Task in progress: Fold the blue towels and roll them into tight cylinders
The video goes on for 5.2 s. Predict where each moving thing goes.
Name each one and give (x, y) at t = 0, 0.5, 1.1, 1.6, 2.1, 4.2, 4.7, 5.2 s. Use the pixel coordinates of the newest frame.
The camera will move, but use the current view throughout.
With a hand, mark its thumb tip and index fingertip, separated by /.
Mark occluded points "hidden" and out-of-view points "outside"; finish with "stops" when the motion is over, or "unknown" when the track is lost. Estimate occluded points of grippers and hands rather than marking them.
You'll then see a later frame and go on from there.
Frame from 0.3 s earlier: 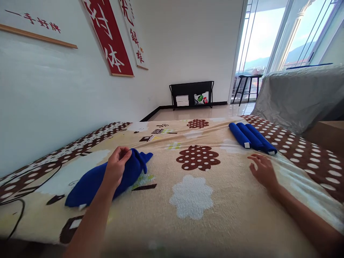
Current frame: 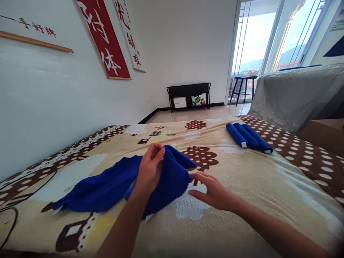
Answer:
blue towel: (166, 179) (177, 191) (179, 196) (171, 197) (180, 205) hidden (209, 153) (209, 179)
left hand: (165, 149)/(162, 149) (179, 159)/(175, 159) (186, 165)/(183, 164) (200, 192)/(199, 192) (204, 180)/(198, 180) unknown
right hand: (193, 191)/(188, 181) (185, 212)/(191, 202) (188, 198)/(192, 202) (202, 188)/(204, 191) (222, 177)/(219, 177) unknown

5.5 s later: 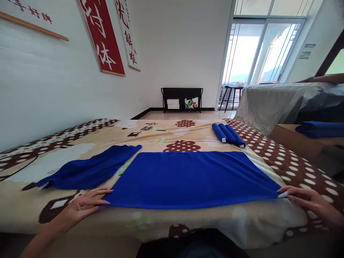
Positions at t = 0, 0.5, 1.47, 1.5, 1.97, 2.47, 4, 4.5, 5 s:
left hand: (103, 207)/(108, 204) (138, 155)/(136, 154) (142, 151)/(143, 148) (145, 151)/(146, 147) (189, 160)/(190, 154) (155, 158)/(153, 153) (116, 209)/(118, 192) (115, 209)/(118, 193) (134, 187)/(141, 183)
right hand: (290, 196)/(285, 195) (241, 151)/(245, 153) (237, 149)/(238, 146) (233, 149)/(234, 147) (191, 160)/(188, 155) (229, 156)/(228, 152) (275, 209)/(274, 193) (275, 209)/(274, 193) (253, 216)/(250, 206)

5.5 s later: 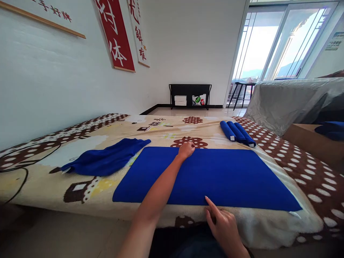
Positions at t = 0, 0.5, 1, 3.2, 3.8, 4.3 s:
blue towel: (200, 176) (199, 175) (199, 176) (203, 138) (204, 114) (199, 127)
left hand: (196, 148)/(194, 147) (198, 151)/(195, 147) (199, 150)/(196, 146) (149, 72)/(145, 69) (154, 82)/(150, 77) (154, 87)/(150, 82)
right hand: (209, 210)/(206, 198) (209, 209)/(203, 203) (209, 209)/(204, 204) (280, 78)/(279, 75) (258, 69)/(262, 65) (251, 82)/(252, 76)

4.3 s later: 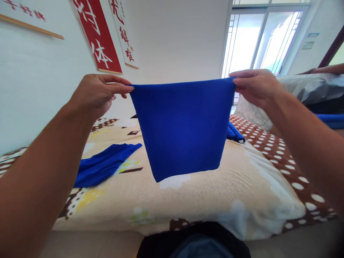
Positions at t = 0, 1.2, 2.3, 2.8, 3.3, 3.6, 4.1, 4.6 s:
blue towel: (185, 129) (181, 124) (185, 142) (187, 165) (186, 167) (187, 165) (187, 167) (187, 168)
left hand: (135, 91)/(130, 85) (118, 83)/(110, 73) (150, 154)/(148, 149) (148, 196)/(153, 192) (162, 174)/(167, 169) (185, 177)/(188, 166) (160, 194)/(164, 182) (185, 156)/(185, 148)
right hand: (231, 82)/(232, 77) (240, 77)/(247, 77) (224, 143)/(225, 143) (227, 188)/(226, 188) (208, 166)/(207, 165) (189, 178)/(186, 168) (210, 185)/(212, 173) (187, 157)/(186, 149)

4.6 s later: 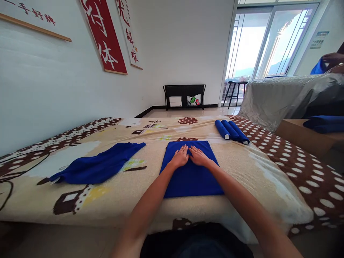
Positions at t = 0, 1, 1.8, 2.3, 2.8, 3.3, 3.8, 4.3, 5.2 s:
left hand: (188, 156)/(189, 148) (180, 146)/(177, 143) (189, 156)/(190, 151) (190, 172)/(192, 164) (175, 203)/(179, 184) (154, 197)/(163, 190) (154, 196)/(160, 192) (151, 199)/(157, 198) (151, 196)/(158, 193)
right hand: (191, 157)/(189, 149) (195, 146)/(198, 142) (191, 156)/(189, 151) (193, 172)/(190, 164) (214, 197)/(208, 183) (228, 193)/(218, 186) (228, 190)/(221, 186) (231, 196)/(224, 192) (229, 188)/(229, 183)

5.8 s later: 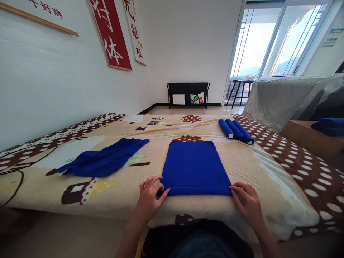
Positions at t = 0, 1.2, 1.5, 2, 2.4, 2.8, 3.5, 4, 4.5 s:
left hand: (165, 189)/(163, 192) (188, 203)/(196, 192) (168, 200)/(177, 188) (157, 196)/(163, 188) (154, 195)/(161, 191) (154, 196)/(158, 198) (186, 196)/(192, 186) (174, 195)/(183, 186) (172, 189)/(176, 182)
right hand: (233, 193)/(230, 188) (202, 203)/(195, 189) (221, 202)/(217, 185) (233, 197)/(227, 187) (236, 196)/(232, 191) (238, 198)/(234, 197) (204, 198)/(198, 185) (217, 198)/(211, 186) (209, 194)/(209, 181)

